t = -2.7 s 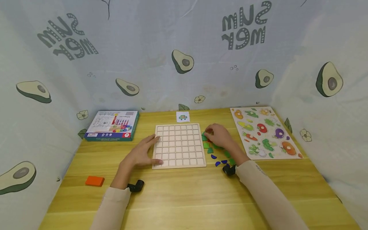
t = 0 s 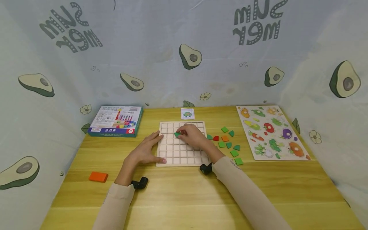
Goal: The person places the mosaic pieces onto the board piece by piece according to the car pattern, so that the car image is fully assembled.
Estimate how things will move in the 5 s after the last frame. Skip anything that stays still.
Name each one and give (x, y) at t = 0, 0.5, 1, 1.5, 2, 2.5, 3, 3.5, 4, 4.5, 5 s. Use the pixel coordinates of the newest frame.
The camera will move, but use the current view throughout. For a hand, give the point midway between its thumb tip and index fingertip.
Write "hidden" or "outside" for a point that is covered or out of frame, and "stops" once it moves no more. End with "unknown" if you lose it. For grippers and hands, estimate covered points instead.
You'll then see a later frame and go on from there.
right hand: (183, 135) (182, 136) (182, 136) (182, 135) (182, 136) (182, 136) (201, 130) (227, 127) (233, 130) (232, 130) (226, 130)

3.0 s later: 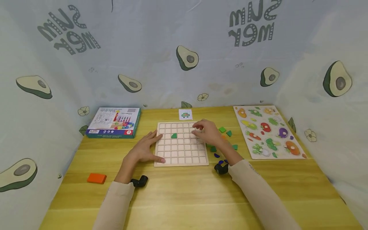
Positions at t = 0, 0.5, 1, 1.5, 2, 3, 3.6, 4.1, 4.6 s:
light green square tile: (222, 130) (222, 130) (222, 129) (222, 129) (217, 130) (186, 134) (181, 135) stops
right hand: (199, 130) (224, 127) (230, 130) (230, 130) (223, 130) (192, 135) (187, 136) (189, 134) (210, 129)

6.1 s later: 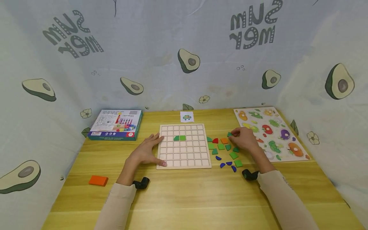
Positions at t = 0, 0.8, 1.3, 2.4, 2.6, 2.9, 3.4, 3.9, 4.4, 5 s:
dark green quarter-circle tile: (229, 134) (207, 131) (193, 134) (188, 137) stops
right hand: (237, 136) (214, 132) (199, 136) (194, 138) (197, 135) (207, 135) (216, 139) (217, 138) (218, 138) (214, 136)

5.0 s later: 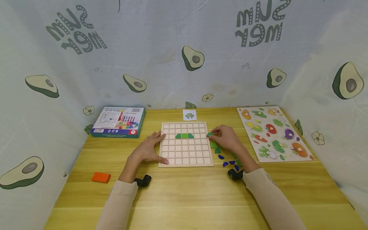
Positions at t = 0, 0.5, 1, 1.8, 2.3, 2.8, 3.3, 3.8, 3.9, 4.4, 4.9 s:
dark green quarter-circle tile: (210, 134) (194, 135) (177, 139) (172, 141) stops
light green square tile: (213, 144) (213, 144) (213, 144) (213, 144) (213, 144) (214, 145) (214, 145) (213, 145) (214, 144) (205, 141) (190, 140)
right hand: (217, 135) (201, 136) (184, 141) (178, 143) (184, 142) (208, 139) (220, 146) (221, 147) (221, 147) (212, 143) (196, 143)

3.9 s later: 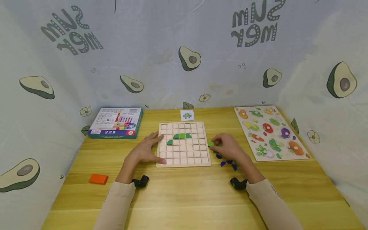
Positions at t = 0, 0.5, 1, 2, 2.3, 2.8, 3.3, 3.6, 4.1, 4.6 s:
light green square tile: (211, 144) (203, 141) (188, 140) (176, 141) stops
right hand: (218, 146) (210, 143) (193, 143) (182, 143) (182, 143) (190, 140) (217, 137) (232, 138) stops

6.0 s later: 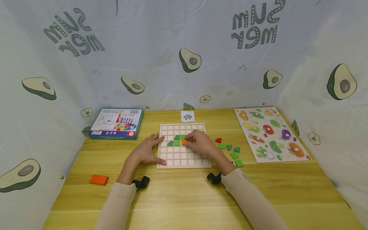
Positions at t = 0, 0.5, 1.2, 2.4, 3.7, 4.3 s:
red quarter-circle tile: (219, 141) (219, 141) (219, 141) (219, 139) (208, 137) (194, 140)
right hand: (192, 143) (190, 144) (194, 142) (227, 140) (214, 139) (200, 142)

